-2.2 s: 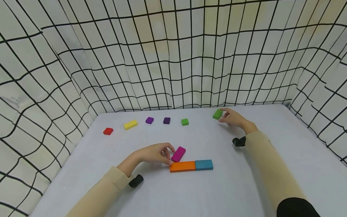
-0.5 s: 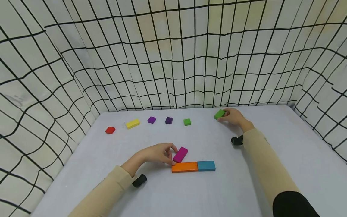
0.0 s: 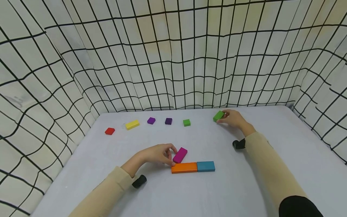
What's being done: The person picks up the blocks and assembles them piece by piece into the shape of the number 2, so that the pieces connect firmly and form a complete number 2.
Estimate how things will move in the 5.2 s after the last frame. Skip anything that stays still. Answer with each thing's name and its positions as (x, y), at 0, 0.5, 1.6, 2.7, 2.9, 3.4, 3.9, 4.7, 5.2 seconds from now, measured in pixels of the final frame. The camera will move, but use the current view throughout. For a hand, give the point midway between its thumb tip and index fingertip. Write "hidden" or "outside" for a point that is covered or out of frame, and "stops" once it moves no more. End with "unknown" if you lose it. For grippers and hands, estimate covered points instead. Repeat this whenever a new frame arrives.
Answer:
long green block: (219, 116) (217, 117) (210, 122) (200, 132) (199, 134) (196, 136) (192, 139) (188, 141) (187, 141)
right hand: (213, 116) (211, 117) (204, 122) (195, 132) (194, 133) (190, 136) (187, 139) (182, 141) (182, 141)

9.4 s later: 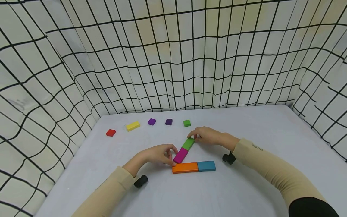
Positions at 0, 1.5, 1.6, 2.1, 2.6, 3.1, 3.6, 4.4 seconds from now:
right hand: (185, 139) (184, 131) (184, 129) (184, 122) (182, 121) (181, 122) (183, 122) (184, 123)

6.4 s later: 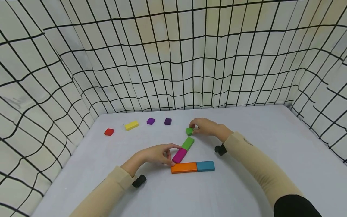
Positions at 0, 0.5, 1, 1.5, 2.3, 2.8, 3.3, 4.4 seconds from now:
left hand: (171, 156) (172, 156) (172, 156) (172, 156) (172, 156) (171, 156) (171, 155) (161, 128)
right hand: (185, 131) (186, 132) (186, 134) (186, 134) (186, 135) (186, 134) (187, 133) (190, 147)

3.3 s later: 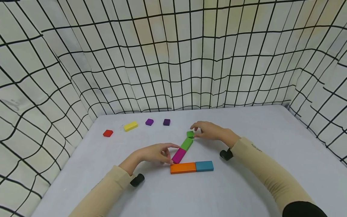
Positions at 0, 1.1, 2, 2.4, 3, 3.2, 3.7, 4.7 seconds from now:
left hand: (170, 155) (160, 128) (159, 118) (158, 120) (161, 121) (161, 121) (162, 122) (166, 122)
right hand: (185, 133) (188, 147) (184, 156) stops

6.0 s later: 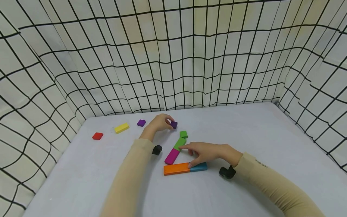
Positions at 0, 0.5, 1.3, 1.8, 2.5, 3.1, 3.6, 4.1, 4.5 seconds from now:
dark purple square block: (174, 125) (177, 124) (179, 128) stops

